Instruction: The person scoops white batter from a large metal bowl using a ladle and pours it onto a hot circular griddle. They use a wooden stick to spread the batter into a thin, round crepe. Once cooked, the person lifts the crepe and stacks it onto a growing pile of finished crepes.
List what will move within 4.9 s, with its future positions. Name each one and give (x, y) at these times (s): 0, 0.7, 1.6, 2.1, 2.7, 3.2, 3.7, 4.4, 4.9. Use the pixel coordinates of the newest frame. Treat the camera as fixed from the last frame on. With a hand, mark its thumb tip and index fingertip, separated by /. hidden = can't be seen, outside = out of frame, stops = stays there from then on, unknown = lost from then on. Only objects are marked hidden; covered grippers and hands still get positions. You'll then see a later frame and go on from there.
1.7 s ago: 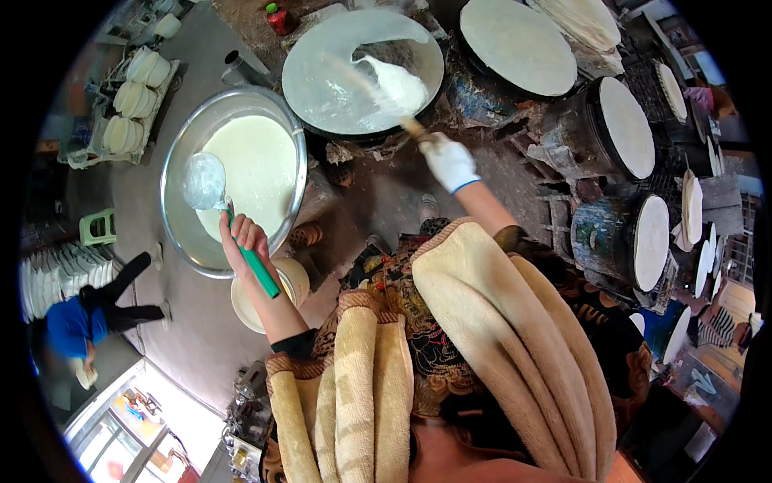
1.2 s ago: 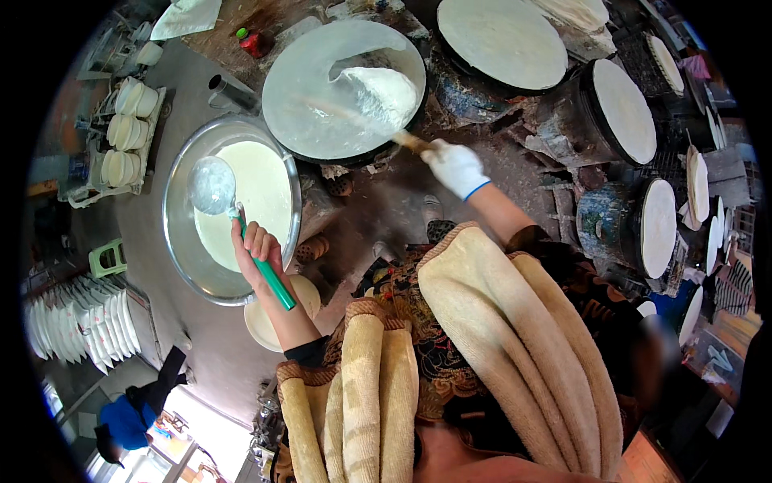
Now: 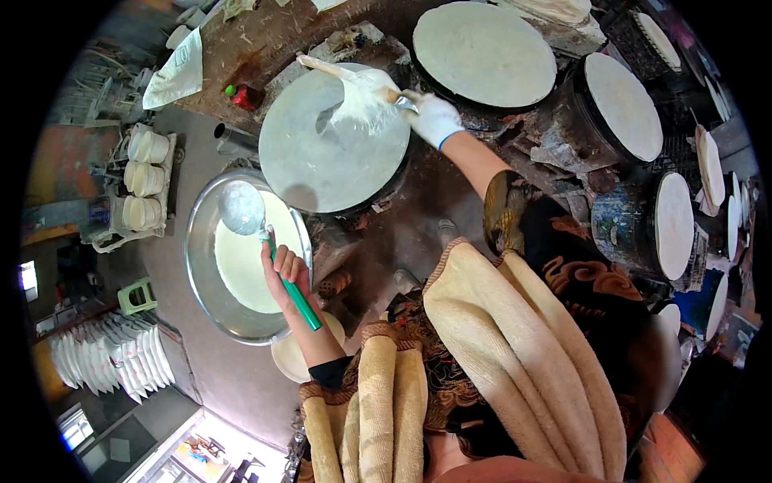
metal ladle with green handle: (265, 238) (300, 232) (311, 173) (310, 183) (304, 226) (311, 249) (396, 226) (513, 181) (491, 166)
flat wooden spreading stick: (359, 82) (379, 117) (360, 141) (333, 151) (393, 135) (395, 167) (373, 234) (504, 193) (482, 176)
thin round crepe: (674, 225) (674, 225) (674, 225) (674, 225) (674, 225) (674, 225) (674, 225) (677, 228) (699, 192)
left hand: (262, 246)/(269, 232) (299, 234)/(305, 238) (314, 170)/(320, 173) (308, 174)/(311, 183) (298, 220)/(304, 230) (311, 250)/(317, 261) (389, 235)/(386, 245) (504, 182)/(500, 195) (489, 170)/(481, 185)
right hand: (406, 111)/(409, 99) (402, 171)/(402, 162) (400, 193)/(398, 181) (385, 186)/(381, 181) (447, 185)/(446, 164) (443, 213)/(444, 189) (412, 271)/(406, 266) (650, 240)/(655, 235) (717, 207)/(719, 208)

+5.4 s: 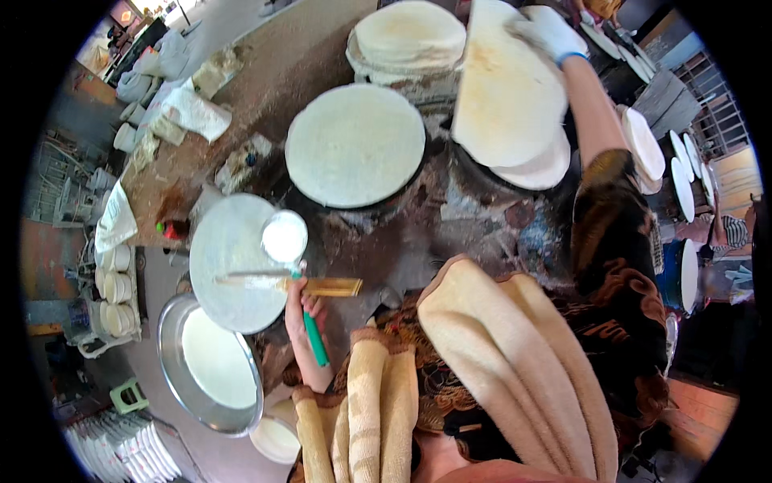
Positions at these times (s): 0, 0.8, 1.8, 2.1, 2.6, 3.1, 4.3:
metal ladle with green handle: (296, 273) (292, 234) (268, 283) (264, 309) (273, 284) (324, 268) (336, 298)
flat wooden spreading stick: (289, 283) (288, 244) (267, 295) (262, 322) (266, 295) (313, 277) (327, 310)
thin round crepe: (509, 85) (409, 28) (407, 38) stops
left hand: (298, 279)/(296, 293) (292, 237)/(296, 247) (273, 281)/(274, 290) (267, 316)/(270, 330) (273, 290)/(272, 304) (321, 276)/(316, 295) (333, 308)/(333, 320)
right hand: (503, 13)/(519, 6) (450, 30)/(454, 34) (356, 163)/(354, 163) (306, 209)/(308, 211) (417, 209)/(415, 201) (475, 195)/(472, 196) (464, 167)/(465, 168)

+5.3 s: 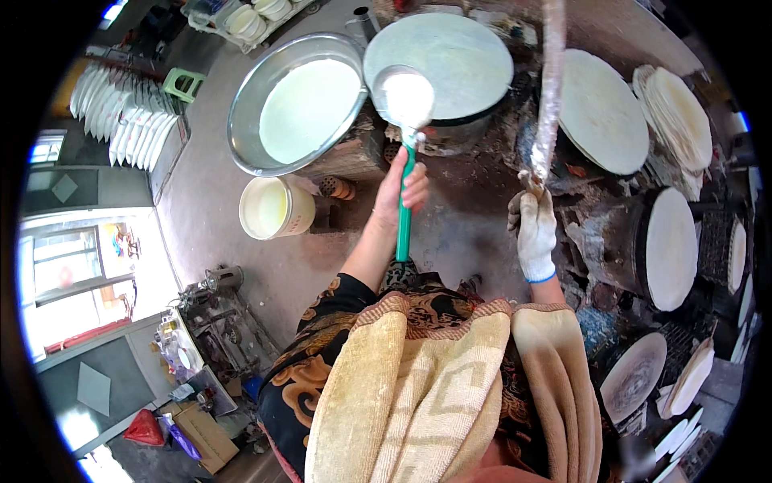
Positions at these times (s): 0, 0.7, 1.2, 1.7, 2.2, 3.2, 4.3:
metal ladle with green handle: (409, 145) (305, 158) (236, 69) (242, 95) (225, 69) (536, 145) (621, 400)
flat wooden spreading stick: (549, 103) (326, 139) (272, 79) (262, 50) (319, 53) (549, 295) (581, 413)
left hand: (401, 149)/(407, 179) (309, 157)/(310, 161) (239, 69)/(241, 73) (243, 84)/(242, 92) (228, 67)/(229, 73) (529, 142)/(539, 153) (619, 402)/(619, 401)
right hand: (526, 193)/(517, 186) (350, 143)/(360, 149) (298, 108)/(304, 115) (315, 76)/(316, 92) (383, 80)/(383, 100) (521, 347)/(539, 346) (562, 401)/(555, 399)

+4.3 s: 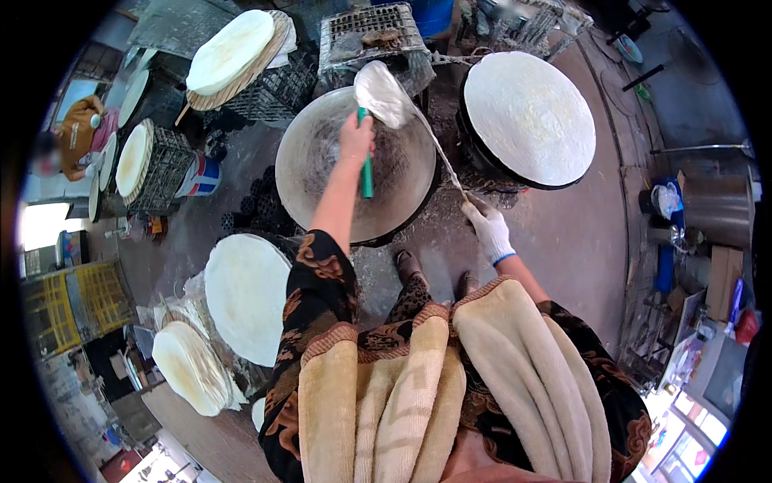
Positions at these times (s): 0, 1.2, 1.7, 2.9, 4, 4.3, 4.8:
metal ladle with green handle: (365, 118) (283, 170) (280, 201) (358, 267) (260, 366) (269, 356) (253, 364)
flat wooden spreading stick: (439, 149) (345, 147) (330, 152) (311, 145) (375, 171) (354, 189) (361, 222)
left hand: (370, 119)/(367, 116) (283, 196)/(275, 171) (291, 226)/(274, 206) (371, 291)/(351, 277) (267, 375)/(263, 357) (275, 369)/(290, 368) (258, 374)/(251, 349)
right hand: (466, 205)/(468, 197) (403, 178)/(400, 175) (395, 162)/(398, 163) (368, 116)/(368, 115) (406, 95)/(398, 99) (394, 115)/(383, 116) (435, 257)/(431, 254)

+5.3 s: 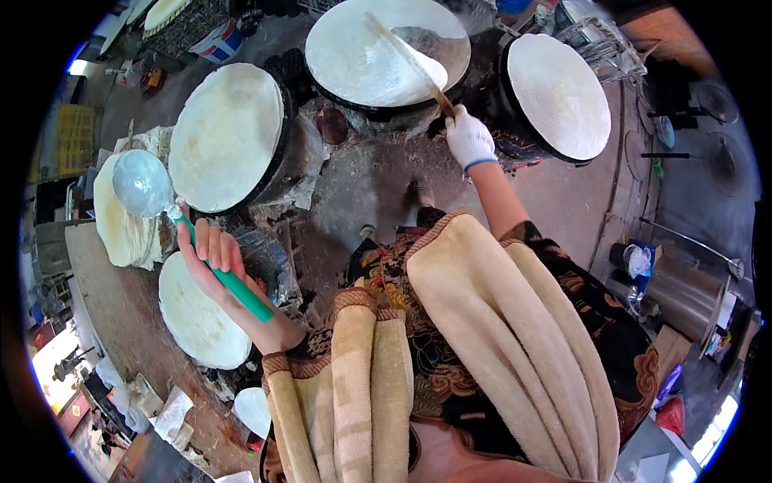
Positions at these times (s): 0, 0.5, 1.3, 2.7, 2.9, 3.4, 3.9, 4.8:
metal ladle with green handle: (177, 217) (189, 192) (233, 142) (341, 109) (349, 69) (367, 55) (367, 56) (286, 229)
flat wooden spreading stick: (413, 63) (416, 63) (396, 79) (432, 45) (460, 32) (418, 56) (400, 47) (237, 239)
left hand: (177, 229)/(187, 217) (186, 209)/(196, 177) (223, 160)/(240, 130) (341, 106)/(347, 112) (351, 68)/(351, 80) (374, 52)/(373, 59) (373, 48)/(377, 54) (296, 224)/(298, 231)
right hand: (450, 118)/(457, 116) (460, 113)/(467, 112) (453, 120)/(456, 117) (443, 95)/(438, 93) (465, 65)/(459, 66) (431, 110)/(434, 100) (436, 94)/(427, 97) (315, 243)/(303, 232)

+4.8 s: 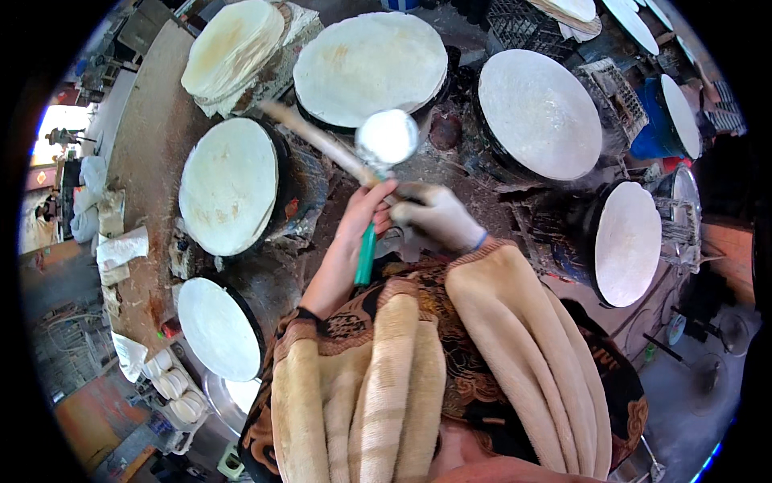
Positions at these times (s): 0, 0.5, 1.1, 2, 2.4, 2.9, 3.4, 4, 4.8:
metal ladle with green handle: (378, 179) (294, 286) (251, 285) (267, 317) (272, 339) (240, 319) (221, 282) (221, 256) (215, 241)
flat wooden spreading stick: (335, 151) (291, 302) (250, 299) (267, 329) (276, 351) (240, 329) (222, 295) (221, 270) (211, 252)
thin round crepe: (228, 185) (228, 185) (228, 185) (228, 185) (226, 194) (172, 151) (209, 30) (225, 38) (205, 50)
left hand: (391, 181)/(384, 189) (300, 292)/(306, 316) (256, 292)/(260, 308) (273, 320)/(280, 335) (280, 344)/(285, 350) (245, 322)/(251, 334) (227, 289)/(230, 296) (225, 266)/(230, 282) (215, 248)/(216, 270)
right hand: (398, 209)/(389, 193) (347, 152)/(345, 155) (352, 125)/(344, 129) (297, 124)/(296, 119) (273, 231)/(263, 221) (187, 119)/(194, 94) outside (282, 4)/outside (447, 39)/(464, 39)

